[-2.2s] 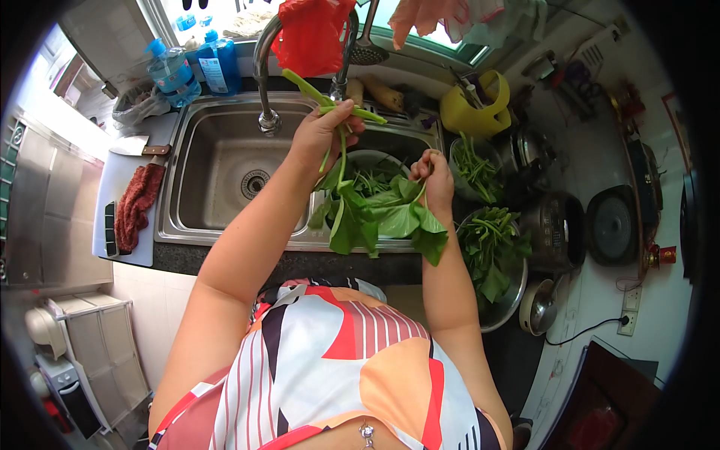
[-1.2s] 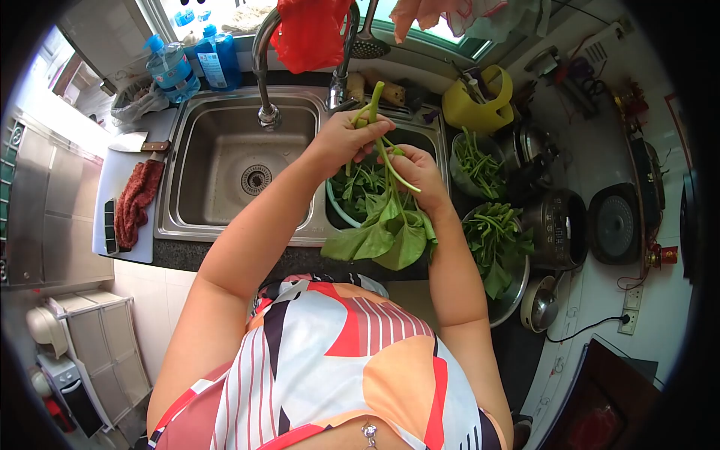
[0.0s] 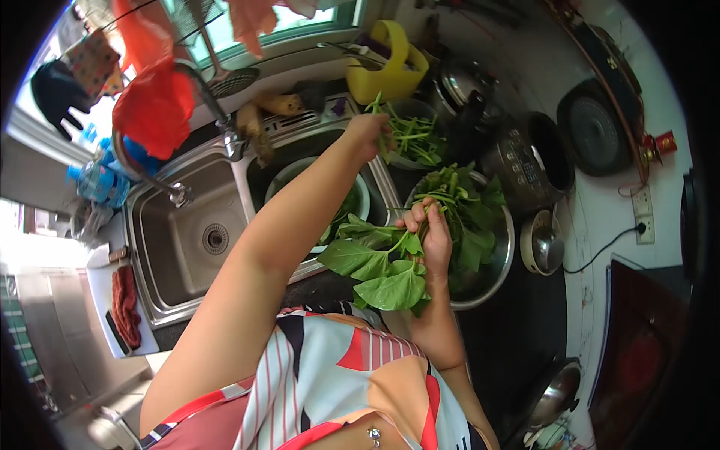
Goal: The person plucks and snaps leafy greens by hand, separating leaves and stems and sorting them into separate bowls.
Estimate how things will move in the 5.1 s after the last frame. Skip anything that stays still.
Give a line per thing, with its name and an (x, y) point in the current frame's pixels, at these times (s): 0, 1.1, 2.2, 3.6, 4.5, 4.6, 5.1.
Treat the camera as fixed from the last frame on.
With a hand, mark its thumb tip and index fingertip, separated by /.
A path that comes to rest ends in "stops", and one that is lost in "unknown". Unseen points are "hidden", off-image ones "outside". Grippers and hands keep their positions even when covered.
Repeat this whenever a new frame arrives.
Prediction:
bunch of leafy greens: (385, 261) (385, 229) (322, 222) (317, 209) (317, 209) (317, 209) hidden
leafy green stalk: hidden hidden hidden hidden (461, 197) (488, 193) (388, 185)
left hand: (385, 116)/(386, 121) (348, 191)/(346, 184) (320, 232)/(314, 195) (322, 236)/(321, 223) (335, 263)/(341, 251) (334, 264)/(339, 252) (383, 196)/(376, 159)
right hand: (435, 206)/(426, 203) (406, 156)/(393, 157) (319, 198)/(322, 190) (498, 276)/(513, 271) (451, 200)/(458, 187) (479, 187)/(482, 179) (374, 184)/(385, 164)

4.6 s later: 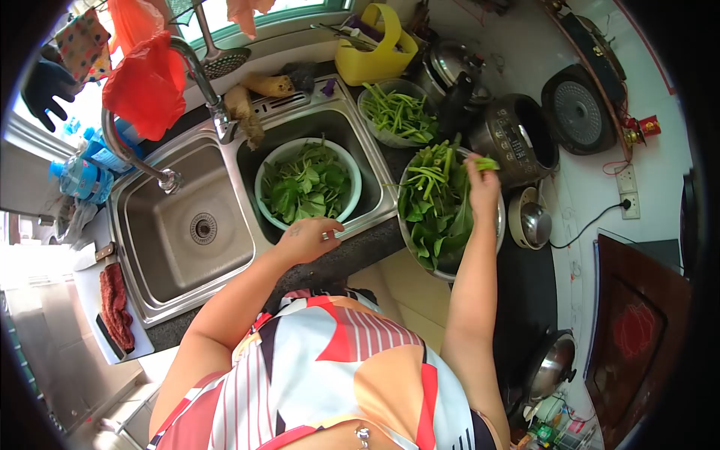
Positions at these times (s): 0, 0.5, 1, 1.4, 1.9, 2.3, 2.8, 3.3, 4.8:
leafy green stalk: (481, 168) (401, 152) (299, 169) (271, 190) (292, 202) (284, 198) (280, 189) (274, 197) (300, 167)
left hand: (335, 242)/(339, 230) (398, 162)/(390, 127) (285, 155)/(296, 131) (275, 153)/(275, 130) (276, 176)/(279, 164) (281, 155)/(271, 151) (284, 170)/(277, 174) (264, 151)/(264, 161) (287, 165)/(282, 168)
right hand: (473, 162)/(475, 155) (387, 151)/(398, 132) (310, 148)/(299, 134) (280, 151)/(282, 141) (327, 136)/(320, 142) (279, 194)/(295, 179) (280, 186)/(281, 179) (318, 154)/(315, 162) (346, 131)/(340, 134)

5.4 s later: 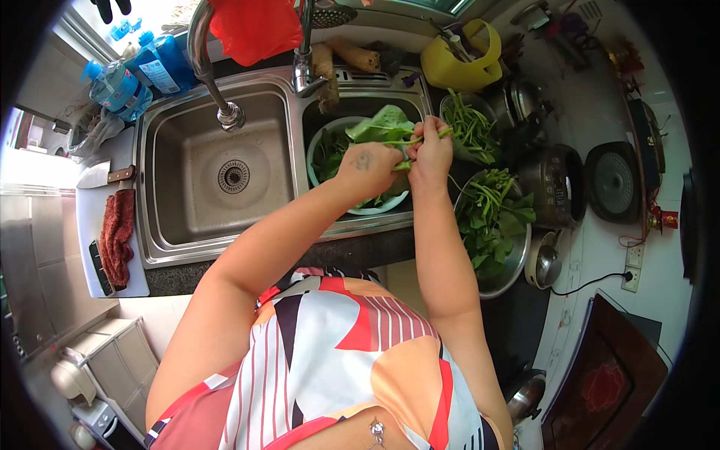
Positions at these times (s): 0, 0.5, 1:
leafy green stalk: (396, 141) (408, 113) (367, 172)
left hand: (398, 173)/(394, 163) (352, 95)/(354, 98) (336, 154)/(336, 144)
right hand: (433, 117)/(430, 120) (481, 88)/(477, 89) (348, 182)/(339, 169)

